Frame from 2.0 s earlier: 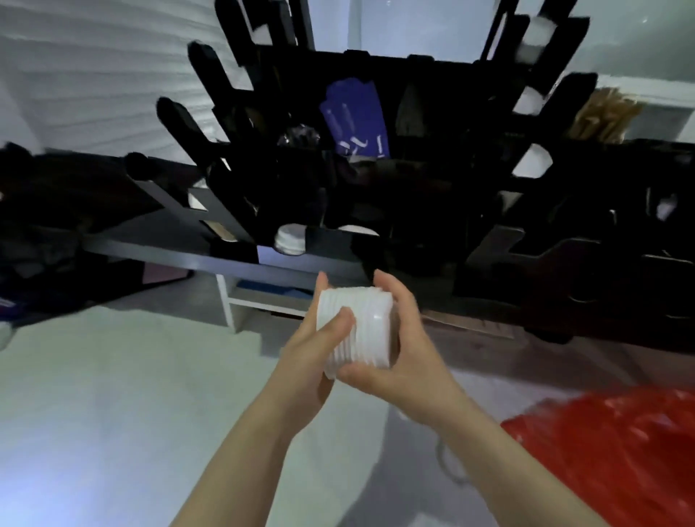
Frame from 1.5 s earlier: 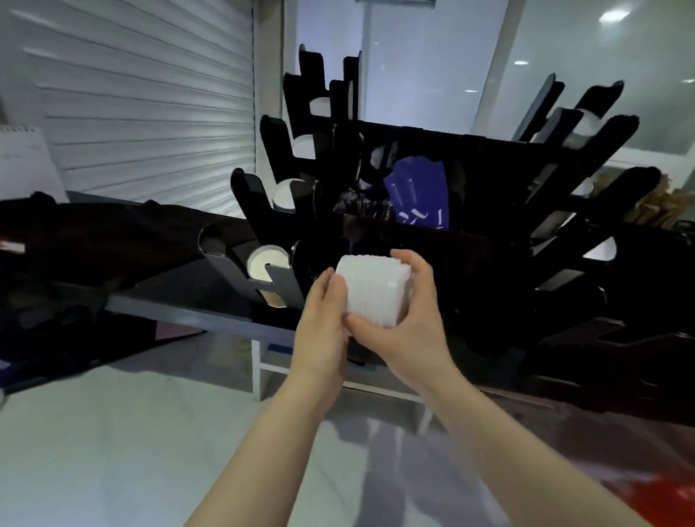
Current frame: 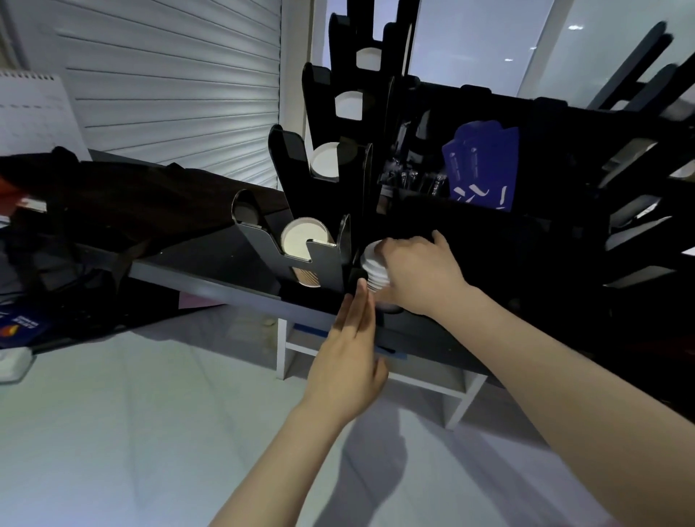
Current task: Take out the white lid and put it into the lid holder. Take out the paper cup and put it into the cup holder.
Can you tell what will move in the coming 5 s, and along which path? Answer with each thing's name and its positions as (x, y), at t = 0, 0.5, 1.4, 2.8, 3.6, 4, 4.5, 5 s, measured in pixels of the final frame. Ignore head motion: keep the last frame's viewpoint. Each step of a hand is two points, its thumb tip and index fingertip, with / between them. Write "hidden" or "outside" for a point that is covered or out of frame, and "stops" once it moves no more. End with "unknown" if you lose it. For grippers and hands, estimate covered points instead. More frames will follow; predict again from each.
stack of white lids: (377, 267) (384, 275) (398, 296) stops
left hand: (377, 352)/(368, 283) (372, 336)/(370, 280) outside unknown
right hand: (374, 289)/(383, 247) (381, 286)/(388, 229) outside unknown

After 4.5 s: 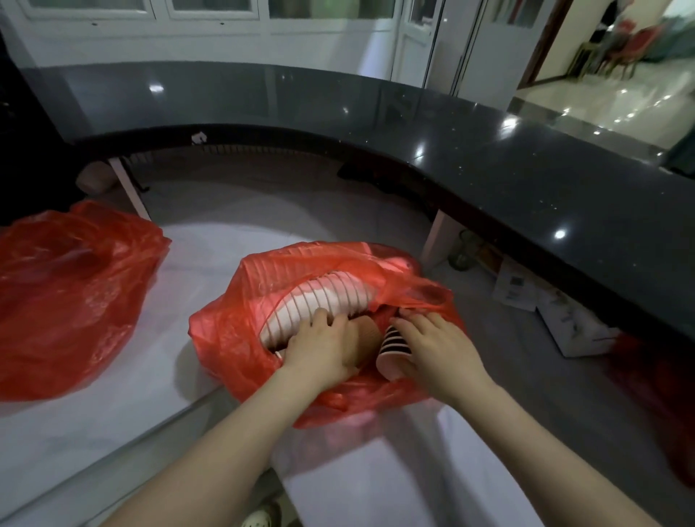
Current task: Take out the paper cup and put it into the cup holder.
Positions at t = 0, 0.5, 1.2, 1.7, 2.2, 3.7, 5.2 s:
stack of ribbed brown paper cups: (353, 341) (342, 346) (222, 279) (211, 293) (18, 309) hidden hidden
stack of black paper cups: (397, 348) (423, 327) (384, 311) (342, 321) (204, 290) hidden hidden
left hand: (358, 368)/(344, 320) (356, 381)/(342, 318) (240, 284)/(196, 251) (237, 305)/(194, 275) (45, 310)/(8, 294) unknown
right hand: (397, 354)/(393, 317) (456, 321)/(437, 294) (419, 328)/(397, 285) (320, 340)/(364, 303) (193, 338)/(214, 272) unknown

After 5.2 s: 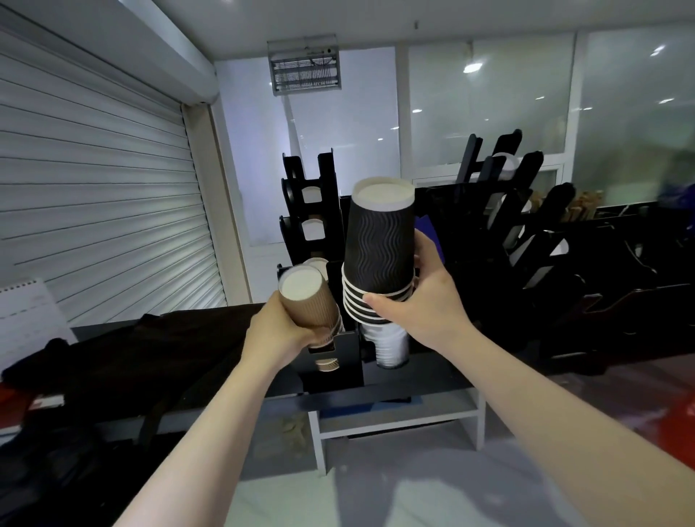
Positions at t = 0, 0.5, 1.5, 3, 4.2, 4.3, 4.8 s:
stack of black paper cups: (380, 252) (378, 227) (302, 225) (305, 255) hidden hidden hidden
left hand: (331, 328)/(297, 291) (330, 310)/(304, 279) (314, 269)/(268, 202) (312, 298)/(300, 244) outside outside outside
right hand: (365, 297)/(395, 230) (362, 270)/(391, 203) (301, 261)/(312, 208) (335, 293)/(332, 246) outside outside outside

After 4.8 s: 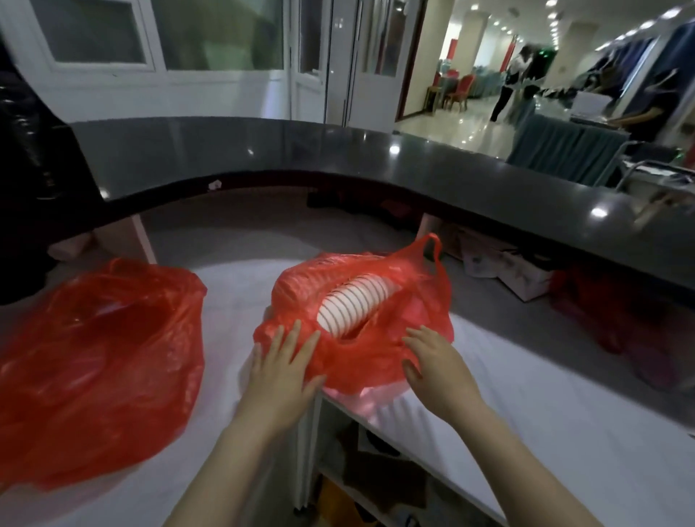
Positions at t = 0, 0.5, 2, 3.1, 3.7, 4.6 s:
tall stack of white paper cups: (356, 302) (356, 302) (356, 302) (329, 298) (340, 266) (372, 282)
red plastic bag: (356, 321) (360, 310) (344, 292) (352, 288) (370, 279) (382, 283)
left hand: (321, 366)/(313, 321) (326, 347)/(317, 339) (244, 340)/(241, 303) (300, 312)/(294, 313) (293, 277)/(297, 280) (330, 297)/(304, 296)
right hand: (404, 359)/(399, 334) (394, 317)/(382, 306) (346, 285)/(330, 269) (345, 301)/(322, 296) (362, 261)/(352, 255) (415, 284)/(417, 261)

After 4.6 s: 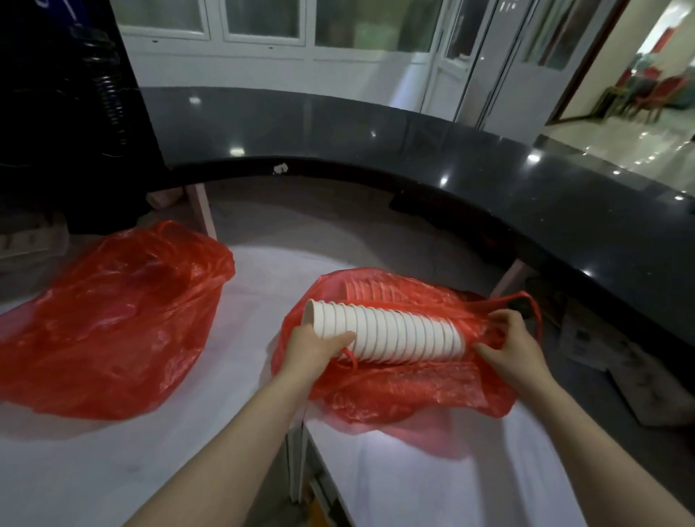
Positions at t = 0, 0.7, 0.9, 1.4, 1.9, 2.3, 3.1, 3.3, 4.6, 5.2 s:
tall stack of white paper cups: (402, 335) (368, 327) (344, 324) (320, 311) (271, 299) (169, 258) hidden hidden hidden hidden
red plastic bag: (396, 353) (384, 351) (394, 352) (326, 320) stops
left hand: (350, 332)/(326, 317) (296, 318)/(289, 304) (251, 315)/(245, 299) (204, 323)/(203, 307) (124, 334)/(126, 313) outside unknown
right hand: (473, 348)/(487, 319) (506, 350)/(487, 324) (503, 345)/(490, 321) (452, 325)/(471, 277) (390, 278)/(408, 258) (224, 232)/(233, 219) unknown

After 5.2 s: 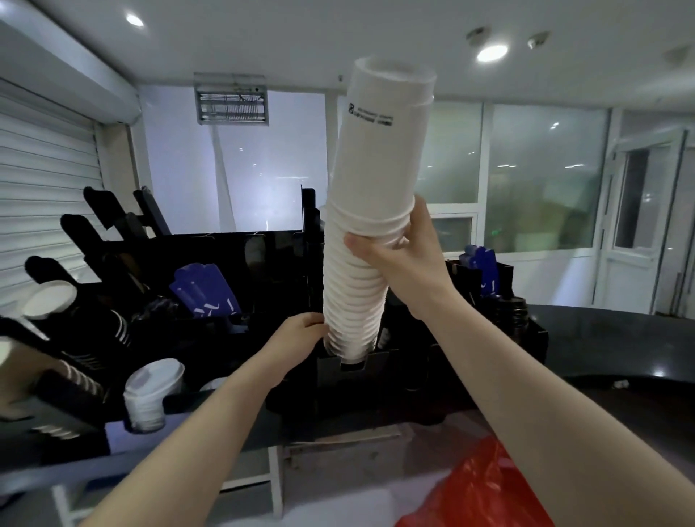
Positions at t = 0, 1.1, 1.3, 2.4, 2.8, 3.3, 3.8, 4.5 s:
tall stack of white paper cups: (369, 217) (358, 295) (366, 298) (383, 306) hidden hidden hidden hidden
left hand: (328, 322)/(334, 320) (293, 397)/(309, 385) (303, 407)/(320, 391) (506, 460)/(499, 410) outside outside outside outside
right hand: (345, 240)/(381, 195) (335, 340)/(370, 290) (353, 338)/(383, 284) (546, 485)/(520, 429) outside outside outside outside

